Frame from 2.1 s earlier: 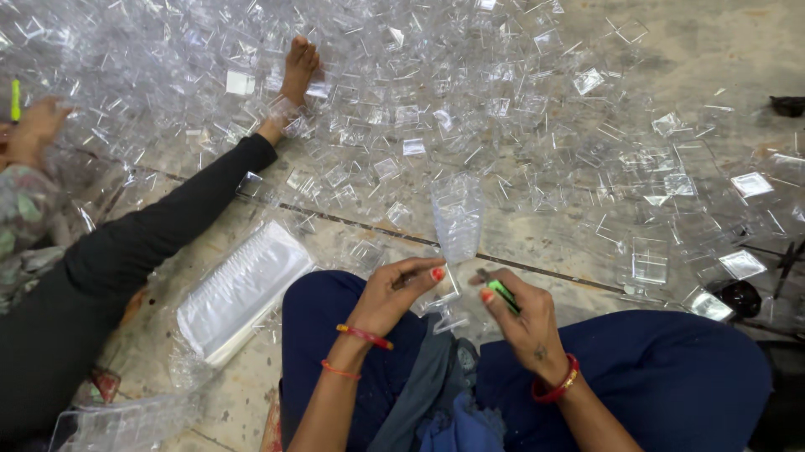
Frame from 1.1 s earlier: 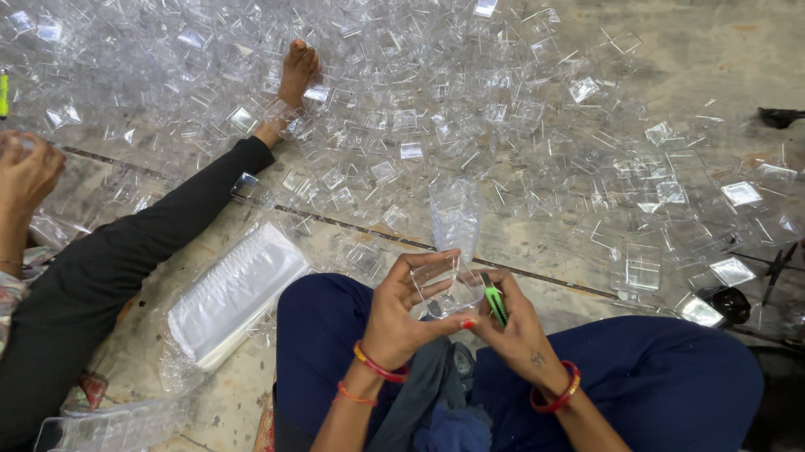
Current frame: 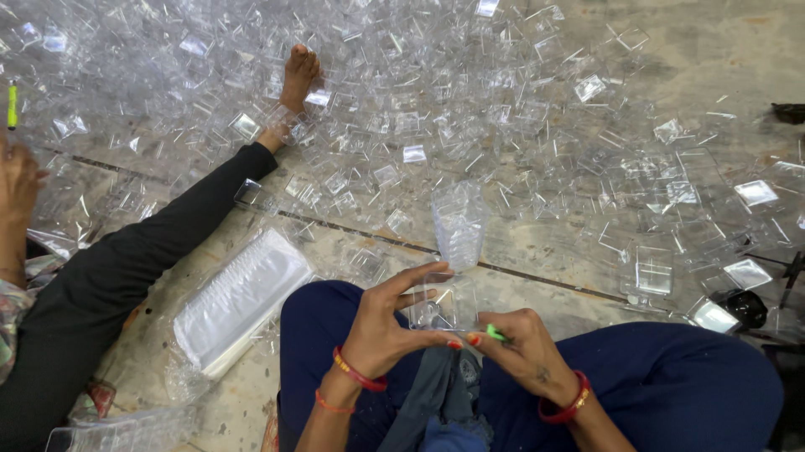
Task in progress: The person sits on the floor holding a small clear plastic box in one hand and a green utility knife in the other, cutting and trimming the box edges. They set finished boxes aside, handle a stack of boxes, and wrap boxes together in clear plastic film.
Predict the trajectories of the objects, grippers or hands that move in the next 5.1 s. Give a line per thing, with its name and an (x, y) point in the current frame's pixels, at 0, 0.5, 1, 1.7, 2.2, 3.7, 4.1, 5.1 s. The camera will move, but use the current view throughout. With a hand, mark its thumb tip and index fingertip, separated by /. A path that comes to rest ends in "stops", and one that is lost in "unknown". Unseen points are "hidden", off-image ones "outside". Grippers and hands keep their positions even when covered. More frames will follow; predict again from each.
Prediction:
green utility knife: (496, 333) (508, 310) (519, 288) (491, 302) (489, 304) (499, 320) (488, 309) (467, 332)
small clear plastic box: (443, 305) (455, 204) hidden hidden hidden hidden hidden hidden
small clear plastic box: hidden hidden (370, 203) (407, 271) (448, 302) (440, 315) (444, 297) (439, 298)
left hand: (455, 338)/(442, 260) (473, 219)/(451, 174) (385, 200)/(369, 177) (414, 289)/(403, 234) (441, 334)/(435, 267) (432, 310)/(450, 266) (437, 291)/(436, 277) (423, 282)/(430, 263)
right hand: (475, 332)/(494, 343) (517, 287)/(503, 314) (532, 279)/(506, 308) (470, 312)/(483, 311) (457, 332)/(480, 302) (476, 316)/(498, 337) (485, 307)/(491, 312) (463, 340)/(464, 320)

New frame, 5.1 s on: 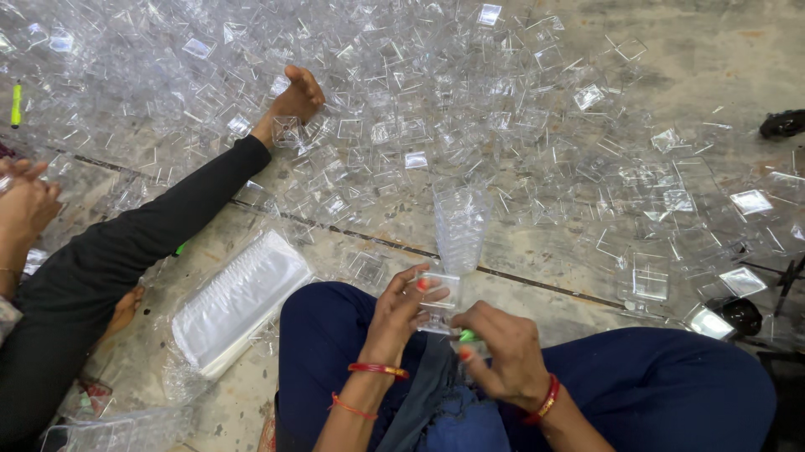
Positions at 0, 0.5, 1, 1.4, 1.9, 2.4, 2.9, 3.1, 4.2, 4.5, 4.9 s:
green utility knife: (465, 335) (474, 302) (499, 310) (546, 280) (530, 305) (538, 303) (470, 308) stops
small clear plastic box: (438, 301) (440, 301) (409, 275) (460, 192) hidden hidden hidden hidden hidden hidden hidden
pack of clear plastic bags: (241, 303) (241, 303) (241, 303) (241, 303) (241, 303) (241, 303) (245, 296) (248, 296) (236, 284) stops
left hand: (422, 285)/(429, 266) (403, 276)/(437, 271) (389, 268)/(397, 237) (469, 200)/(446, 155) (323, 206)/(288, 186) (246, 305)/(184, 318) (213, 317)/(197, 332) (235, 306)/(222, 315) (282, 326)/(273, 325) (283, 332)/(275, 328) (281, 334)/(278, 333)
right hand: (461, 343)/(462, 324) (476, 309)/(473, 298) (486, 309)/(481, 306) (529, 271)/(526, 259) (526, 278)/(533, 257) (544, 263)/(550, 247) (509, 295)/(510, 261) (398, 303)/(389, 286) (251, 329)/(262, 323) (253, 322)/(262, 317) (246, 325)/(259, 320)

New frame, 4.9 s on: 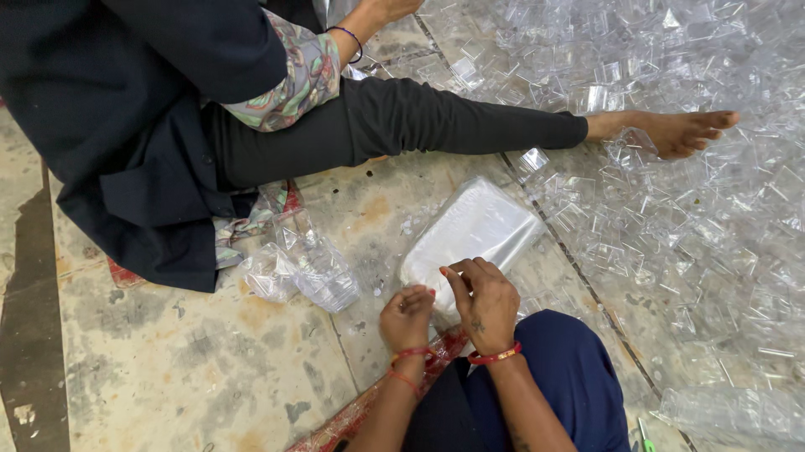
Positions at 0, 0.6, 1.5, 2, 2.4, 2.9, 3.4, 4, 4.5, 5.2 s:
pack of clear plastic bags: (472, 236) (472, 234) (475, 248) (474, 247) (475, 255) (475, 255) (475, 255) (475, 255) (475, 255) (483, 223)
clear plastic film sheet: hidden (432, 278) (521, 375) outside outside outside outside outside outside (390, 273)
left hand: (434, 285)/(429, 280) (444, 280)/(438, 278) outside outside unknown
right hand: (445, 269)/(452, 272) (443, 278)/(448, 278) (475, 253)/(478, 254) (459, 242)/(461, 246) outside/(563, 418) outside outside outside (671, 416)/(679, 360) (442, 303)/(447, 285)

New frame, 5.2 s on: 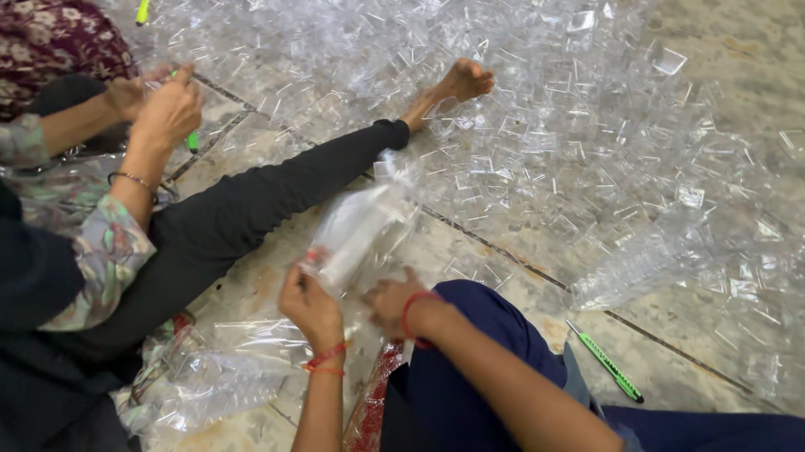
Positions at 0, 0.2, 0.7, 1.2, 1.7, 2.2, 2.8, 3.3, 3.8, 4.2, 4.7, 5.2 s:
pack of clear plastic bags: (362, 239) (367, 253) (418, 267) stops
clear plastic bag: hidden (380, 312) (501, 369) (619, 412) (616, 363) (635, 394) (589, 392) (622, 387) (618, 403) (601, 418) (609, 399) (566, 357)
left hand: (321, 260)/(328, 250) (375, 300)/(374, 281) (604, 354)/(583, 248) (551, 367)/(548, 339) (551, 330)/(554, 320) (633, 353)/(605, 333) (570, 280)/(566, 320) (607, 313)/(594, 354) (600, 381)/(605, 369) (606, 389)/(586, 384) (603, 408)/(574, 394) (485, 341)/(507, 334)
right hand: (378, 323)/(377, 304) (385, 361)/(385, 333) (555, 370)/(580, 278) (717, 387)/(724, 379) (690, 377)/(717, 340) (626, 365)/(644, 355) (606, 383)/(608, 387) (624, 328)/(621, 324) (632, 339)/(651, 347) (637, 382)/(687, 373) (585, 405)/(595, 386) (638, 401)/(648, 404)

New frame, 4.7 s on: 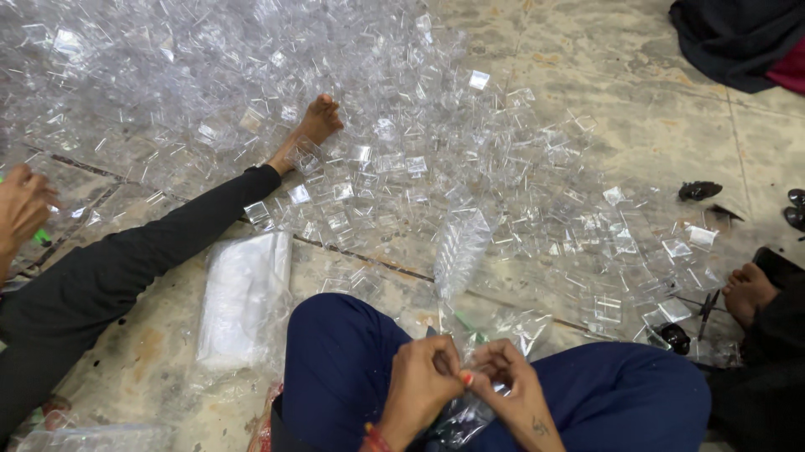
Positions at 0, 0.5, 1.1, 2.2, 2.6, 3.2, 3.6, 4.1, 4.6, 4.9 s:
stack of clear plastic boxes: (460, 254) (460, 254) (460, 254) (481, 287) (461, 297) (436, 316) (454, 328) (453, 296) (451, 293) (455, 315)
clear plastic bag: (484, 370) (446, 343) (369, 320) (405, 225) (415, 227) (375, 153) (409, 191) (477, 232) (401, 224) (422, 211)
left hand: (477, 379)/(452, 374) (361, 346)/(379, 334) (319, 313)/(310, 259) (410, 199)/(426, 194) (403, 195)/(450, 178) (419, 227)/(477, 203) (448, 296)/(507, 275) (476, 367)/(520, 352) (372, 248)/(424, 192) (423, 303)/(478, 274)
right hand: (469, 382)/(477, 363) (520, 367)/(528, 367) (454, 351)/(449, 335) (469, 370)/(480, 317) (453, 380)/(480, 325) (463, 371)/(474, 313) (449, 372)/(471, 320) (451, 382)/(459, 355) (445, 380)/(477, 325) (456, 383)/(482, 324)

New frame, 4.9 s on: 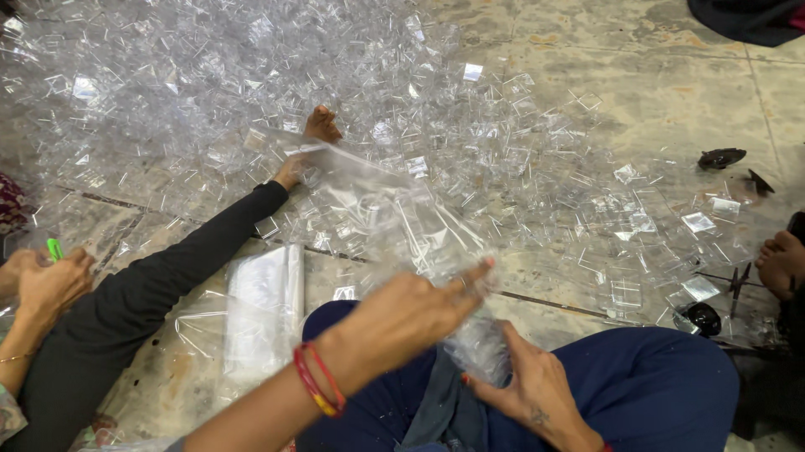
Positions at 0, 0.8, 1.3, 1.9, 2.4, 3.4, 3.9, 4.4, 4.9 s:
green utility knife: (490, 326) (490, 326) (490, 326) (490, 326) (488, 333) (505, 278) (506, 287) stops
stack of clear plastic boxes: (459, 314) (466, 331) (431, 318) (429, 320) (440, 314) stops
clear plastic bag: (390, 220) hidden (433, 338) (437, 330) (452, 279) stops
left hand: (430, 303)/(482, 271) (499, 419)/(565, 384) (558, 406)/(608, 374) (500, 366)/(496, 353) (468, 260)/(476, 232) (445, 267)/(462, 248) (440, 258)/(461, 242) (446, 260)/(455, 246) (445, 257)/(454, 241)
right hand: (474, 380)/(496, 319) (471, 352)/(469, 353) (455, 343)/(456, 335) (532, 349)/(525, 350) (495, 342)/(501, 321) (479, 301)/(477, 284) (479, 293)/(482, 283) (471, 303)/(471, 291) (471, 299)/(475, 289)

